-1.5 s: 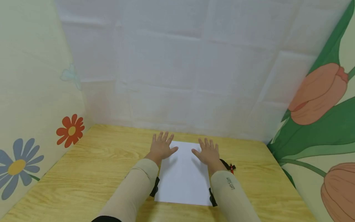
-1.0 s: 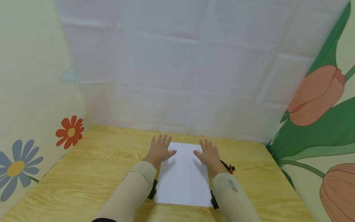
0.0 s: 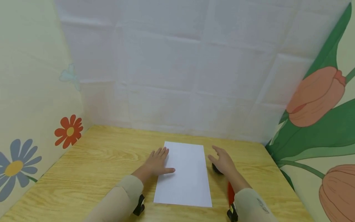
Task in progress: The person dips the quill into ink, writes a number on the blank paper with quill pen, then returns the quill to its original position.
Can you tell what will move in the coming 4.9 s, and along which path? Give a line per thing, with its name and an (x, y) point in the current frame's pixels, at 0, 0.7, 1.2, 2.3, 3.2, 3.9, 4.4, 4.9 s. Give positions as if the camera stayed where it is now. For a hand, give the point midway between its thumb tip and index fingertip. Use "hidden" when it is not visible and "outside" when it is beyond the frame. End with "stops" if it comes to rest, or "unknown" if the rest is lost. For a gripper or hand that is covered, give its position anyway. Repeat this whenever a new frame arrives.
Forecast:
red feather quill pen: (231, 191) (231, 191) (231, 191) (233, 185) (228, 181) (225, 175) (226, 173) (241, 153)
right hand: (204, 151) (217, 160) (223, 165) (223, 172) (224, 167) (228, 164) (225, 164) (224, 163)

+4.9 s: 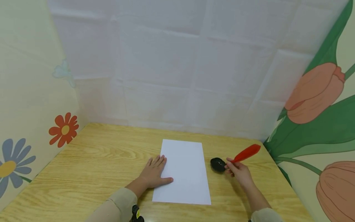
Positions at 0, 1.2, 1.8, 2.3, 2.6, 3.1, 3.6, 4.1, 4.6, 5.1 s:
red feather quill pen: (243, 155) (243, 160) (240, 159) (234, 154) (227, 151) (217, 146) (210, 146) stops
right hand: (222, 160) (217, 161) (216, 163) (210, 157) (203, 153) (194, 149) (189, 148) stops

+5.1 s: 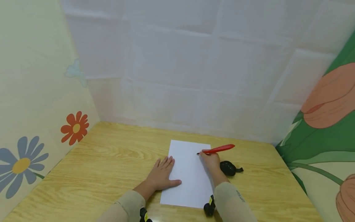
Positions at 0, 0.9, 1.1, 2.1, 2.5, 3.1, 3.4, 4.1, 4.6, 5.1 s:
red feather quill pen: (217, 149) (216, 149) (216, 149) (213, 149) (212, 149) (211, 149) (210, 149) (208, 150) stops
right hand: (195, 152) (194, 152) (193, 152) (191, 152) (190, 152) (189, 153) (188, 153) (186, 154) stops

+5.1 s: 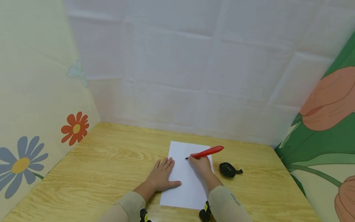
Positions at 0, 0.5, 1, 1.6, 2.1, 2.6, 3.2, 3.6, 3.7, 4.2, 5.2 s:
red feather quill pen: (206, 152) (206, 153) (205, 154) (205, 155) (204, 156) (204, 157) (204, 159) (205, 160) (205, 160) (205, 162) (207, 165)
right hand: (184, 156) (184, 158) (183, 159) (182, 161) (181, 162) (181, 164) (181, 167) (181, 168) (181, 168) (181, 171) (183, 175)

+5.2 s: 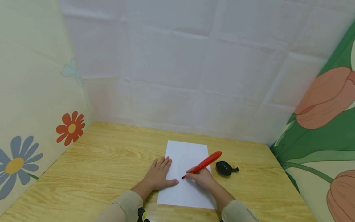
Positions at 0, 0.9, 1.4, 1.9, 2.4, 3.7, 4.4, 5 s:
red feather quill pen: (204, 163) (206, 166) (209, 167) (211, 167) (214, 167) (218, 164) stops
right hand: (180, 173) (183, 176) (185, 177) (188, 178) (190, 178) (195, 175) (196, 173) (196, 171)

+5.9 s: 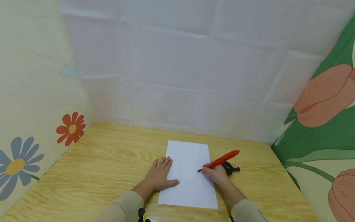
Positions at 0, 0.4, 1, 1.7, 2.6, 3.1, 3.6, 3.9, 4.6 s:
red feather quill pen: (220, 160) (220, 159) (218, 157) (216, 155) (213, 154) (211, 153) (210, 152) (208, 152) (205, 151)
right hand: (197, 168) (196, 166) (195, 164) (194, 163) (191, 162) (189, 161) (187, 161) (187, 160) (184, 160)

